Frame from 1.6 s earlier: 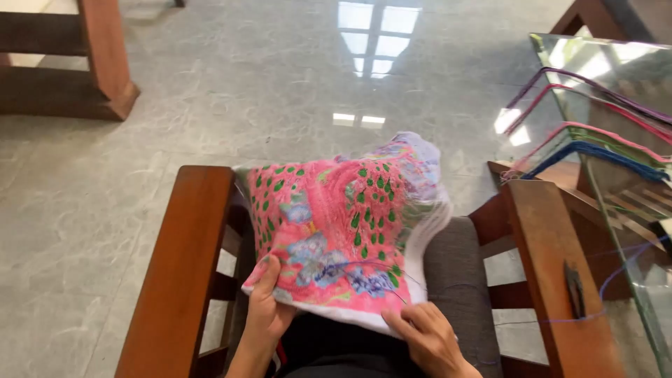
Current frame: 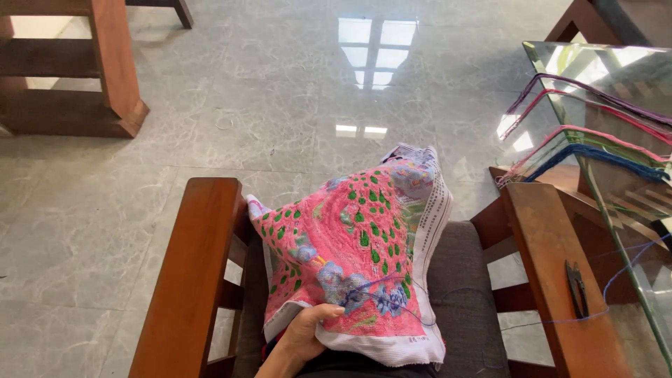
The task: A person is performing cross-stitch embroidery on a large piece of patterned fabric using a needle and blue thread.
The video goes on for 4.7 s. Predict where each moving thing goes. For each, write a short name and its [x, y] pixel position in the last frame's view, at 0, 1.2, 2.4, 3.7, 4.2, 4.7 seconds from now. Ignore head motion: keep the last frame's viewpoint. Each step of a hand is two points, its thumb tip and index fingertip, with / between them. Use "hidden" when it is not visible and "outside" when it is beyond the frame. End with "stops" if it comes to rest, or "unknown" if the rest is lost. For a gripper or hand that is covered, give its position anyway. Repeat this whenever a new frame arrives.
needle with blue thread: [394, 289] [364, 290] [368, 292] [353, 287] [494, 243] [429, 302]
left hand: [341, 308]/[338, 313] [346, 299]/[353, 292] [342, 304]/[346, 288] [353, 304]/[356, 298] [352, 304]/[356, 291] [355, 304]/[362, 302]
right hand: outside [369, 292]/[369, 286] [370, 307]/[372, 293] [357, 288]/[357, 289] [582, 224]/[564, 255] [572, 329]/[578, 325]

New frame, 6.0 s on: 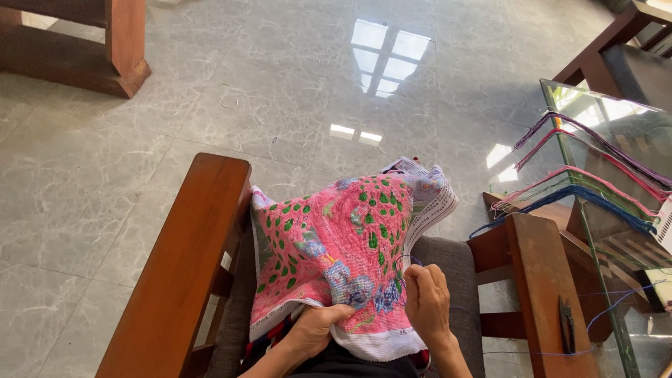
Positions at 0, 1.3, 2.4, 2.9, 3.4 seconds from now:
needle with blue thread: [410, 265] [377, 311] [372, 309] stops
left hand: [354, 307]/[359, 293] [367, 309]/[366, 297] [365, 311]/[366, 308] [362, 310]/[368, 307] [363, 308]/[370, 303]
right hand: [408, 276]/[406, 278] [386, 315]/[380, 313] [384, 313]/[376, 307] [379, 309]/[373, 305] [377, 305]/[373, 307]

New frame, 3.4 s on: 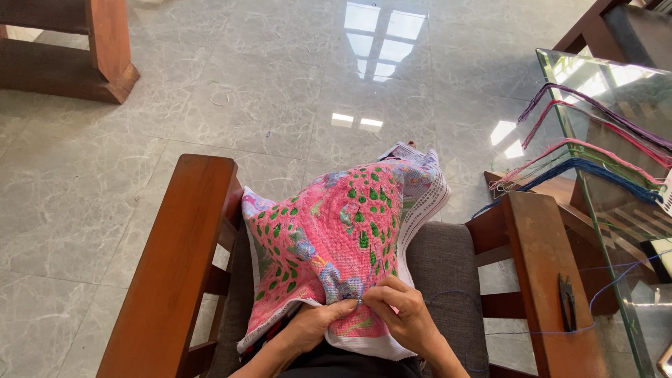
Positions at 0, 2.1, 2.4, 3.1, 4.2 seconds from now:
needle with blue thread: [359, 300] [378, 303] [393, 352] [375, 301] [374, 300]
left hand: [356, 301]/[363, 295] [366, 295]/[372, 291] [365, 301]/[372, 291] [366, 310]/[374, 303] [366, 310]/[373, 305]
right hand: [367, 298]/[363, 300] [381, 305]/[381, 308] [379, 374]/outside [387, 308]/[379, 299] [386, 305]/[378, 297]

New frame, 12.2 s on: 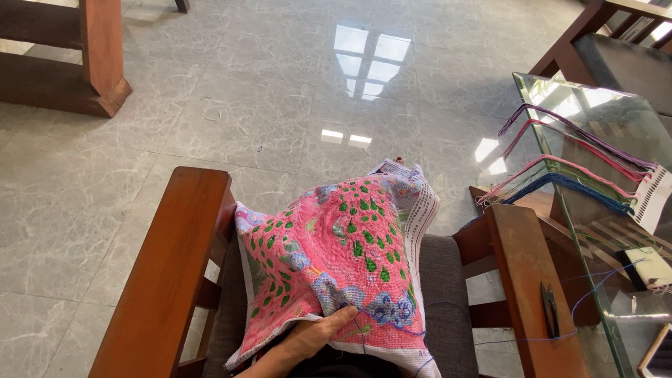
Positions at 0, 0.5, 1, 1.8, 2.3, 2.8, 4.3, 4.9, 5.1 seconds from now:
needle with blue thread: hidden hidden [368, 313] [371, 300] [576, 237] [365, 289] [362, 306] stops
left hand: [354, 304]/[350, 284] [356, 306]/[345, 280] [359, 305]/[357, 285] [348, 299]/[353, 285] [345, 299]/[357, 292] [345, 296]/[357, 289] [353, 307]/[359, 298] stops

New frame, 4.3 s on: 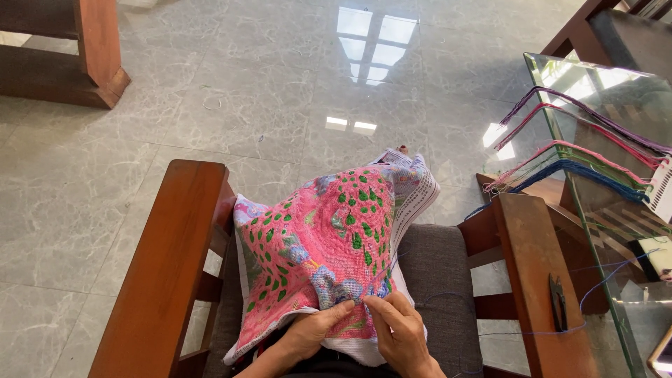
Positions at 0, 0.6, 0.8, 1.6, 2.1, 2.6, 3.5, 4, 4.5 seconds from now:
needle with blue thread: [361, 300] [359, 300] [360, 300] [359, 300] [358, 299] [358, 298] [405, 335] [412, 336] [420, 339]
left hand: [352, 301]/[359, 291] [352, 301]/[357, 293] [351, 299]/[358, 289] [352, 299]/[358, 286] [353, 298]/[360, 288] [353, 297]/[359, 288] [362, 301]/[367, 289] [352, 290]/[356, 278] [367, 303]/[354, 278]
right hand: [372, 306]/[366, 296] [374, 305]/[364, 297] [372, 304]/[364, 297] [369, 300]/[361, 298] [371, 300]/[360, 296] [367, 299]/[361, 296] [411, 364]/[402, 360] unknown

